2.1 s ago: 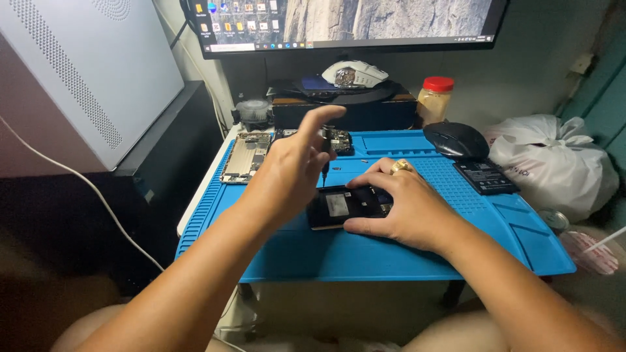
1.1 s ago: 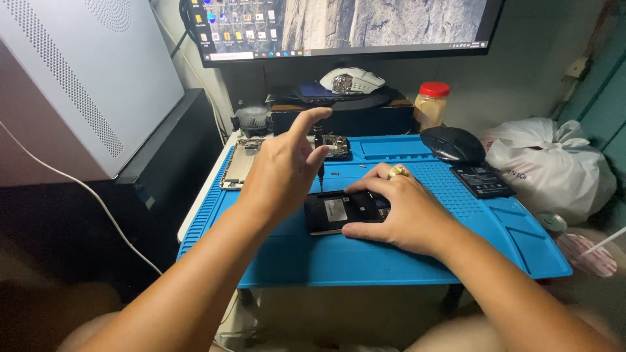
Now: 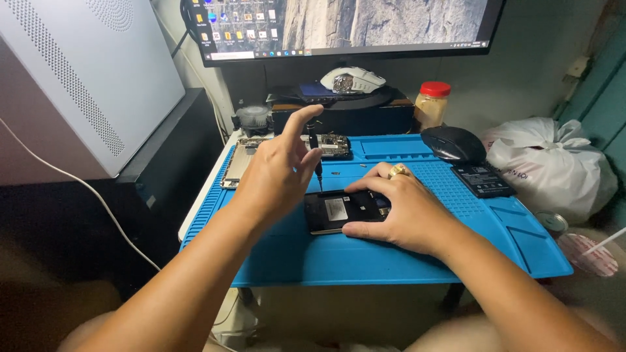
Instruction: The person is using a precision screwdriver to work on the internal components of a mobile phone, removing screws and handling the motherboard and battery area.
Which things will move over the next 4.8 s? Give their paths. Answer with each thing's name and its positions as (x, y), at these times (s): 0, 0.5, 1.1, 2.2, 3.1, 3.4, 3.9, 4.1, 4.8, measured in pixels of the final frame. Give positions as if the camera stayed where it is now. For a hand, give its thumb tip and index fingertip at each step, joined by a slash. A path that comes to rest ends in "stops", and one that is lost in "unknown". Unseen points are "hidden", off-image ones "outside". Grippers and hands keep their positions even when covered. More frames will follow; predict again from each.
black precision screwdriver: (315, 152) (288, 143) (260, 138) (288, 160) (314, 154) (312, 154) (310, 155) (310, 155) (301, 154)
left hand: (315, 155)/(319, 108) (297, 152)/(278, 109) (276, 145)/(265, 140) (296, 169)/(273, 124) (315, 170)/(316, 115) (316, 173)/(312, 115) (314, 173)/(310, 115) (314, 175)/(308, 114) (306, 173)/(290, 109)

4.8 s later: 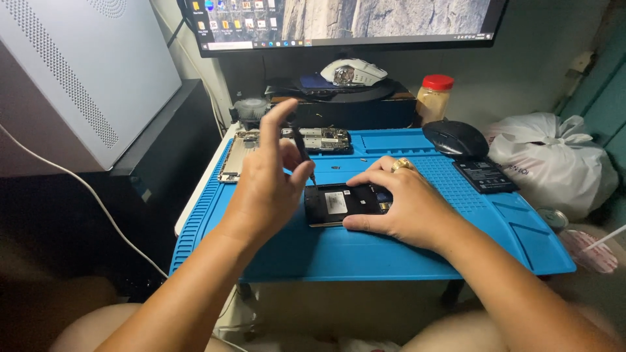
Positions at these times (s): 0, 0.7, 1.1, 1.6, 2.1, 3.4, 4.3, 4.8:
black precision screwdriver: (301, 147) (255, 134) (249, 132) (261, 154) (270, 161) (303, 148) (301, 148) (297, 148)
left hand: (306, 166)/(290, 100) (271, 150)/(260, 136) (264, 140)/(253, 130) (280, 167)/(250, 133) (288, 175)/(250, 126) (307, 162)/(307, 111) (303, 162)/(303, 109) (301, 163)/(298, 108)

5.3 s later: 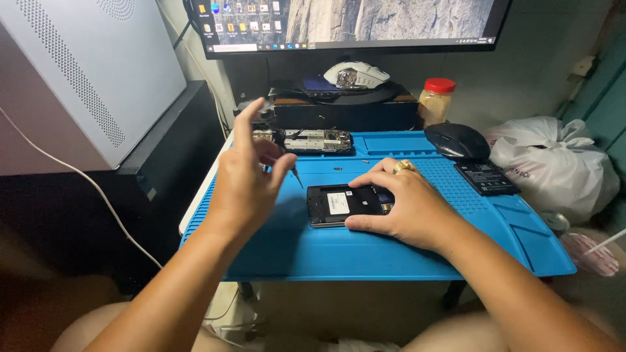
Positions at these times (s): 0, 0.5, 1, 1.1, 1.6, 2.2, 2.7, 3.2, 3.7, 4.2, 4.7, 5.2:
black precision screwdriver: (281, 146) (258, 139) (255, 146) (265, 150) (281, 163) (307, 161) (305, 157) (302, 156) (283, 150) (259, 141) (243, 141) (285, 167)
left hand: (294, 159)/(263, 102) (275, 150)/(264, 141) (271, 152)/(255, 135) (283, 162)/(261, 130) (296, 177)/(265, 126) (313, 179)/(309, 126) (306, 175)/(306, 119) (306, 176)/(301, 118) (292, 165)/(264, 113) (271, 149)/(261, 142) (257, 143)/(239, 135) (293, 180)/(268, 129)

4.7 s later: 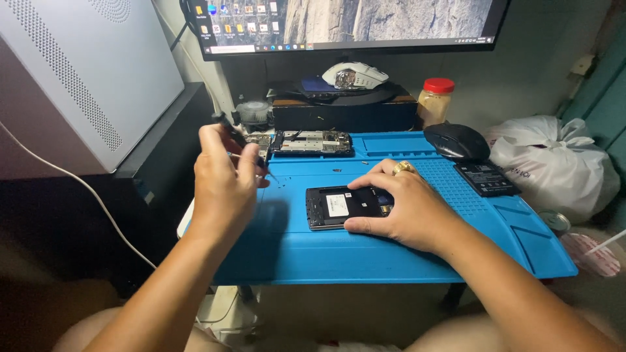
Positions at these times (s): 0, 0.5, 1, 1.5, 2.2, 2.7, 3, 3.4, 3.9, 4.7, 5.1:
black precision screwdriver: (242, 143) (284, 170) (304, 171) (312, 165) (309, 163) (306, 163) (307, 162) (310, 164) (304, 163) (263, 153) (283, 170)
left hand: (255, 145)/(237, 137) (292, 182)/(266, 131) (303, 189)/(304, 135) (315, 174)/(319, 131) (320, 168)/(316, 131) (316, 167)/(312, 133) (316, 167)/(315, 130) (305, 167)/(319, 128) (303, 165)/(310, 127) (282, 164)/(271, 146) (302, 183)/(290, 162)

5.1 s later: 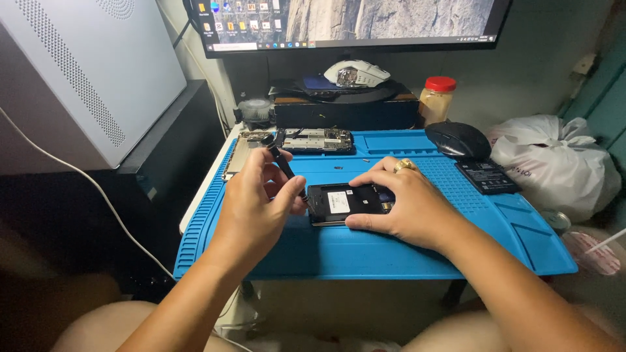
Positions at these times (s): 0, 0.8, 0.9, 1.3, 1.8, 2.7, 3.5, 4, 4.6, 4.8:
black precision screwdriver: (285, 167) (245, 145) (246, 145) (243, 144) (279, 172) (311, 172) (307, 162) stops
left hand: (303, 180)/(292, 159) (269, 157)/(253, 150) (268, 154)/(255, 150) (263, 151)/(246, 135) (297, 190)/(270, 138) (321, 196)/(316, 137) (308, 166)/(312, 128) (313, 170)/(310, 133) stops

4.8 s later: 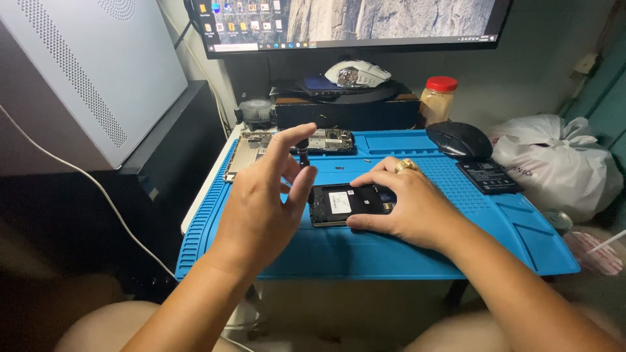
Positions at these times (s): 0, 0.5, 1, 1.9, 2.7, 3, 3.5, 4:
black precision screwdriver: (304, 162) (296, 165) (241, 150) (257, 153) (287, 148) (287, 147) stops
black phone with white label: (357, 203) (358, 204) (356, 205) (357, 204) (366, 203) (368, 201) (368, 202) (384, 164)
left hand: (312, 171)/(311, 132) (305, 189)/(297, 125) (258, 152)/(240, 140) (253, 136)/(253, 135) (285, 150)/(296, 180) (285, 147)/(297, 188) stops
right hand: (349, 224)/(351, 186) (350, 224)/(351, 187) (347, 226)/(356, 187) (347, 225)/(356, 185) (345, 228)/(343, 180) (343, 229)/(340, 177) (339, 191)/(346, 182) (375, 135)/(373, 126)

